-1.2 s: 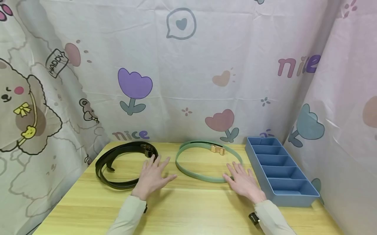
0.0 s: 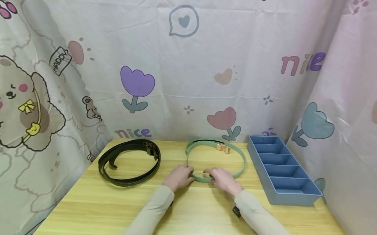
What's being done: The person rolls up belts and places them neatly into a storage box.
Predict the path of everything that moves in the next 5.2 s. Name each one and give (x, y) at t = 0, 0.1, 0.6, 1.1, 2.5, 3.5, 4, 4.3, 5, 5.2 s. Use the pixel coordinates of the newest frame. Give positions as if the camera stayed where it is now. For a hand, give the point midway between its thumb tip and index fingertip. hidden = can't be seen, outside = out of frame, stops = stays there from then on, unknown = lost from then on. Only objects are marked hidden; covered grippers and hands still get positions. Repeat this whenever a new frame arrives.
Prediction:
left hand: (189, 180) (191, 178) (186, 159) (184, 163) (188, 183) (193, 186) stops
right hand: (204, 179) (201, 178) (204, 183) (203, 180) (194, 182) stops

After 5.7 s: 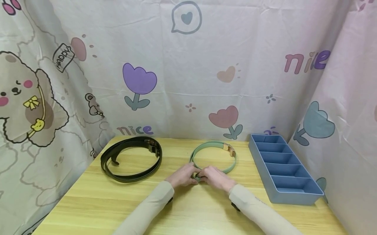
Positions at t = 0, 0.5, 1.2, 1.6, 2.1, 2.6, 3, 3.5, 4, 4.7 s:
left hand: (197, 181) (195, 183) (194, 183) (192, 184) (192, 184) (191, 184) (192, 183) (185, 180) (176, 181) (184, 188)
right hand: (195, 182) (192, 182) (191, 182) (190, 183) (190, 182) (190, 182) (189, 182) (203, 173) unknown

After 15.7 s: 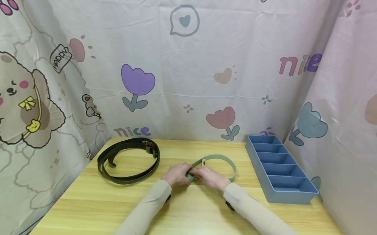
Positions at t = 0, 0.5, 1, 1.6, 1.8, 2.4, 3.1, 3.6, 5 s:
green belt with gold buckle: (211, 167) (207, 160) (204, 156) (204, 159) (204, 159) (203, 160) (204, 162) (207, 163) (208, 164)
left hand: (188, 180) (188, 176) (191, 180) (191, 182) (191, 183) (189, 185) (190, 185) (192, 186) (195, 186)
right hand: (188, 177) (202, 167) (214, 166) (191, 181) (190, 184) (189, 185) (191, 184) (193, 185) (195, 186)

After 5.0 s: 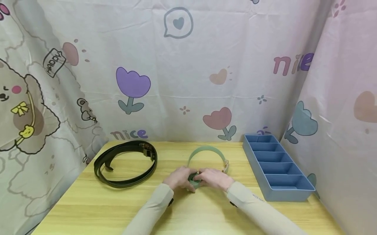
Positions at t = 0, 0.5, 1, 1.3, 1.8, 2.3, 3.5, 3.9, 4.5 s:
green belt with gold buckle: (206, 165) (207, 166) (207, 166) (208, 166) (210, 168) (209, 169) (211, 172) (205, 169) (201, 170)
left hand: (193, 187) (195, 186) (194, 184) (194, 185) (194, 183) (191, 181) (189, 179) stops
right hand: (193, 187) (194, 187) (195, 187) (193, 187) (192, 185) (190, 182) (191, 179) stops

